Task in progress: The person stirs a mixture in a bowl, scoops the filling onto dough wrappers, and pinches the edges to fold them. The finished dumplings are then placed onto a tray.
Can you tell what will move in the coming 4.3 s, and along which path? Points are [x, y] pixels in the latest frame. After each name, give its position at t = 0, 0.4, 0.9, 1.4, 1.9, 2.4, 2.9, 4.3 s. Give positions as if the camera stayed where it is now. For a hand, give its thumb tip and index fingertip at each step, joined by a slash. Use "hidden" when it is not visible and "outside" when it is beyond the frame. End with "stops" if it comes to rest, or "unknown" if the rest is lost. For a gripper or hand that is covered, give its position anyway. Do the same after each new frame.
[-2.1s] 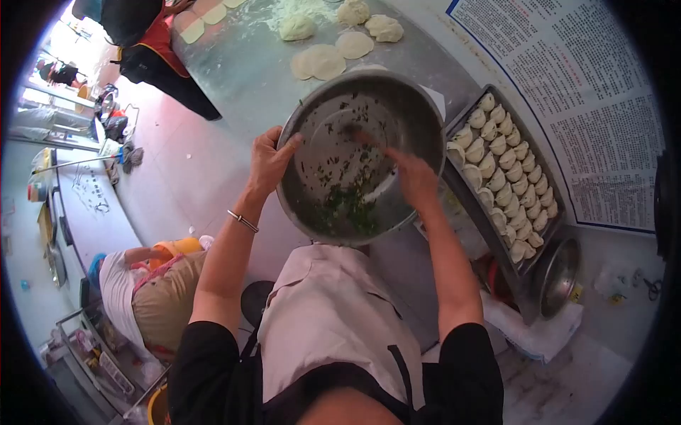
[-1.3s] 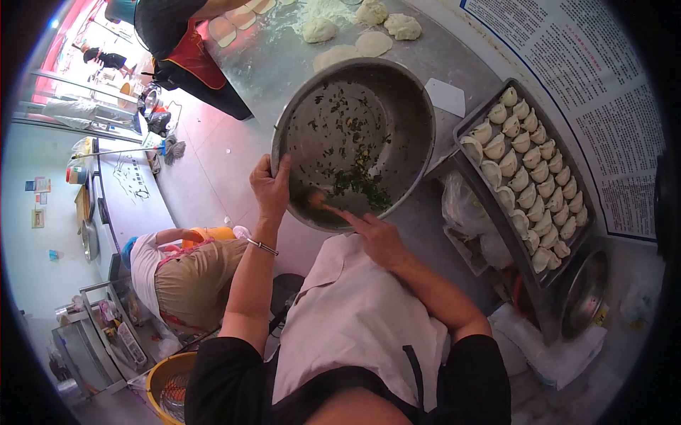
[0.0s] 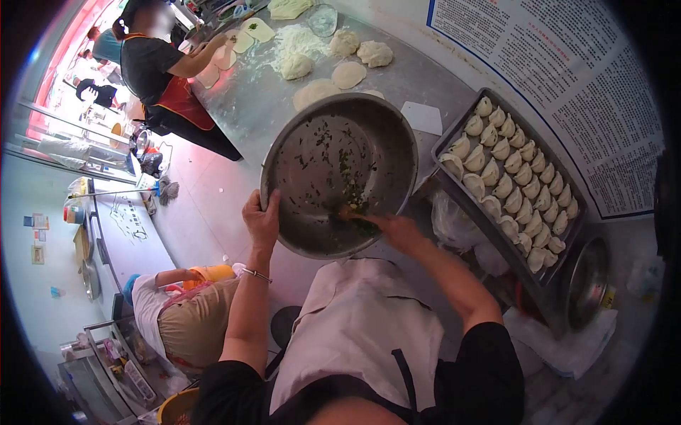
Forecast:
wooden spoon: [360, 217] [365, 216] [377, 167] [358, 182] [361, 225] [341, 226] [364, 242] [405, 186]
left hand: [277, 187]/[271, 203] [279, 188]/[270, 205] [281, 194]/[274, 209] [285, 194]/[275, 210] [284, 197]/[275, 213] [290, 203]/[277, 219] stops
right hand: [383, 217]/[366, 207] [391, 217]/[374, 204] [394, 199]/[383, 182] [382, 199]/[369, 186] [384, 237]/[366, 225] [373, 249]/[353, 231] [388, 261]/[371, 244] [424, 204]/[413, 192]

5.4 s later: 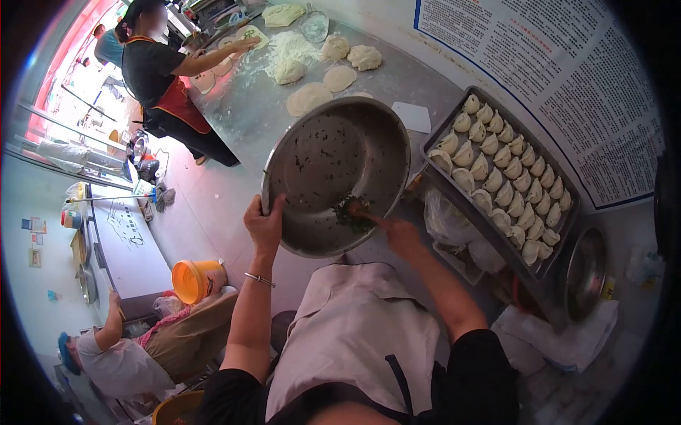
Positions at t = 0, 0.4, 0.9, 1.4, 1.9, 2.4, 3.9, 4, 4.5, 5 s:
wooden spoon: [367, 215] [366, 213] [377, 212] [378, 216] [369, 219] [362, 228] [367, 210] [367, 200] [334, 210] [333, 244]
round dough wrapper: [339, 78] [339, 78] [339, 78] [339, 78] [339, 78] [339, 78] [341, 67] [308, 67] [264, 271] [322, 265]
left hand: [282, 194]/[268, 212] [282, 195]/[268, 212] [283, 197]/[273, 210] [273, 195]/[264, 205] [280, 160]/[283, 165] [310, 109]/[310, 110] [329, 71]/[332, 58] [302, 66]/[303, 57] [248, 269]/[253, 258] [297, 262]/[310, 251]
right hand: [388, 230]/[376, 217] [384, 229]/[374, 217] [391, 223]/[384, 212] [394, 236]/[390, 223] [388, 247]/[384, 231] [369, 256]/[371, 241] [388, 240]/[384, 224] [395, 226]/[387, 211] [365, 211]/[349, 209] [357, 241]/[343, 238]

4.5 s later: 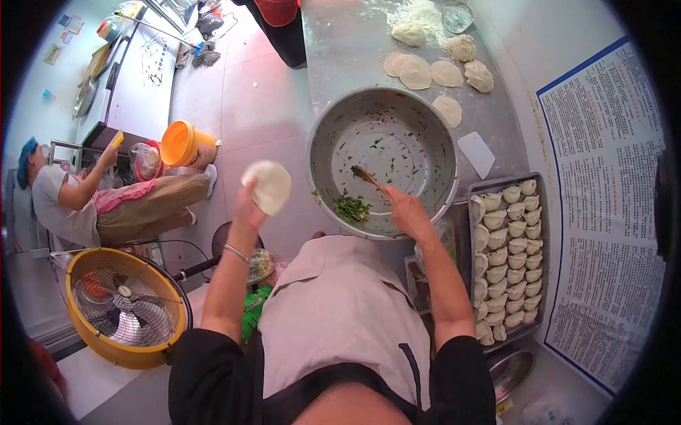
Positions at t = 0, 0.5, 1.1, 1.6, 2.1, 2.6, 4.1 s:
wooden spoon: [371, 181] [349, 209] [339, 224] [352, 214] [339, 237] [359, 218] [340, 241]
round dough wrapper: [267, 187] [321, 217] [320, 221] [324, 224] [323, 227] stops
left hand: [255, 176]/[266, 169] [304, 201]/[321, 198] [303, 204]/[323, 199] [307, 210]/[327, 203] [306, 210]/[328, 203] [311, 214]/[333, 206] [308, 215]/[329, 207]
right hand: [397, 202]/[385, 190] [372, 222]/[362, 211] [370, 258]/[357, 236] [378, 231]/[366, 216] [372, 269]/[357, 247] [383, 233]/[372, 221] [367, 272]/[356, 253]

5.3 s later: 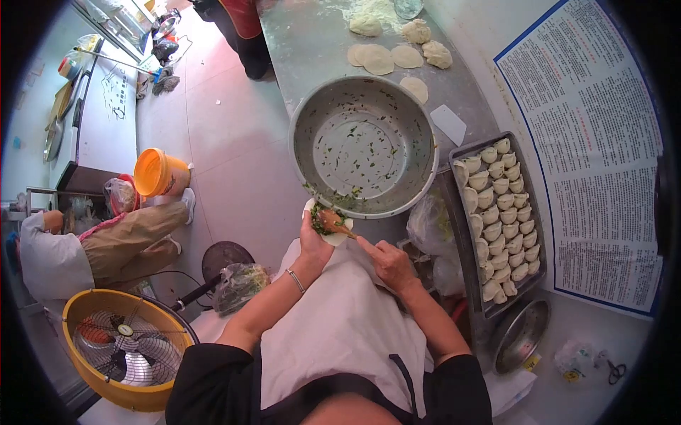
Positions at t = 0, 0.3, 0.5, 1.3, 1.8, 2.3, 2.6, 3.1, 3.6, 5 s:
wooden spoon: [344, 228] [374, 189] [359, 199] [357, 193] [341, 217] [370, 200] [360, 213] [347, 221] [353, 215] [350, 232]
round dough wrapper: [328, 222] [325, 221] [325, 220] [317, 216] [317, 214] [323, 219] [325, 219] [328, 223] [326, 223] [328, 229]
right hand: [378, 254]/[363, 237] [392, 205]/[383, 195] [380, 206]/[371, 202] [371, 202]/[366, 197] [377, 244]/[361, 226] [388, 206]/[382, 201] [391, 235]/[378, 219] [386, 247]/[367, 228] [390, 231]/[370, 219] [389, 252]/[371, 239]

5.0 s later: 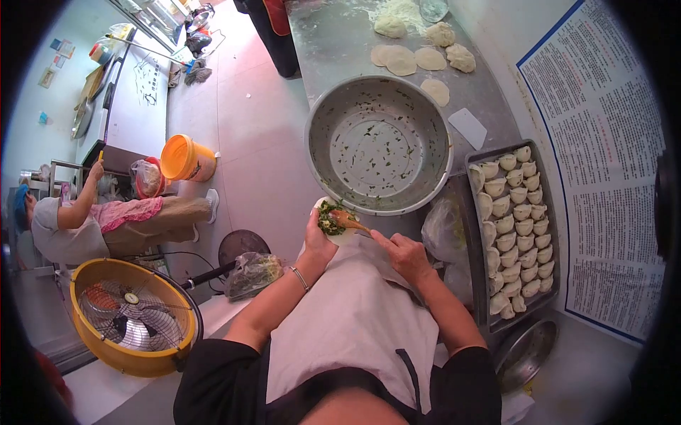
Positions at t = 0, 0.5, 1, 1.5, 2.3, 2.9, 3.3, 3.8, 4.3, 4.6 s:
wooden spoon: [354, 224] [363, 208] [387, 183] [378, 169] [380, 151] stops
round dough wrapper: [335, 220] [341, 208] [350, 196] [344, 179] [358, 173] [374, 162] [379, 171] [387, 177] stops
left hand: [317, 208]/[337, 199] [322, 193]/[344, 186] [329, 177]/[353, 171] [318, 158]/[347, 152] [363, 171]/[368, 160] [379, 175]/[373, 147] [388, 181]/[381, 155] [396, 187]/[392, 163] [397, 185]/[397, 168] [401, 186]/[402, 168]
right hand: [393, 248]/[374, 232] [402, 230]/[387, 215] [423, 203]/[412, 190] [392, 187]/[385, 170] [365, 187]/[367, 179] [393, 182]/[393, 157] [403, 185]/[410, 171] stops

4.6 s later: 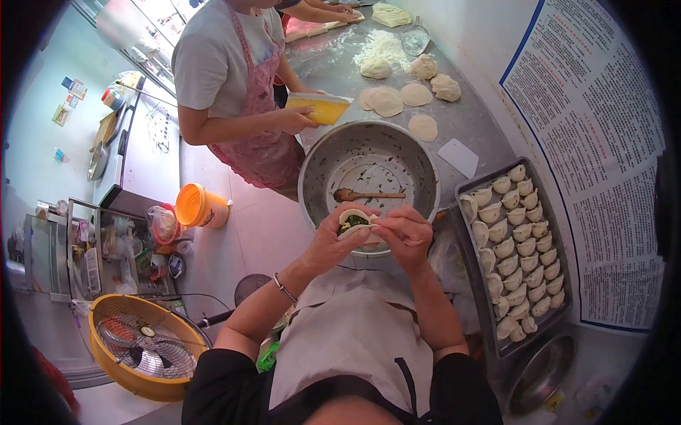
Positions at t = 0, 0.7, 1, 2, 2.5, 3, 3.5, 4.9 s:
round dough wrapper: [358, 225] [361, 224] [365, 229] [356, 228] [350, 230] [351, 235] [344, 226] [493, 361]
left hand: [368, 231]/[370, 214] [362, 224]/[369, 197] [354, 208]/[376, 197] [357, 226]/[360, 194] [359, 230]/[362, 199] [348, 230]/[357, 207] [324, 199]/[355, 202] [498, 335]/[509, 331]
right hand: [374, 232]/[377, 218] [374, 226]/[374, 214] [376, 222]/[374, 218] [374, 221]/[369, 217] [365, 223]/[357, 218] [356, 232]/[356, 220] [348, 246]/[364, 196] [495, 364]/[500, 349]

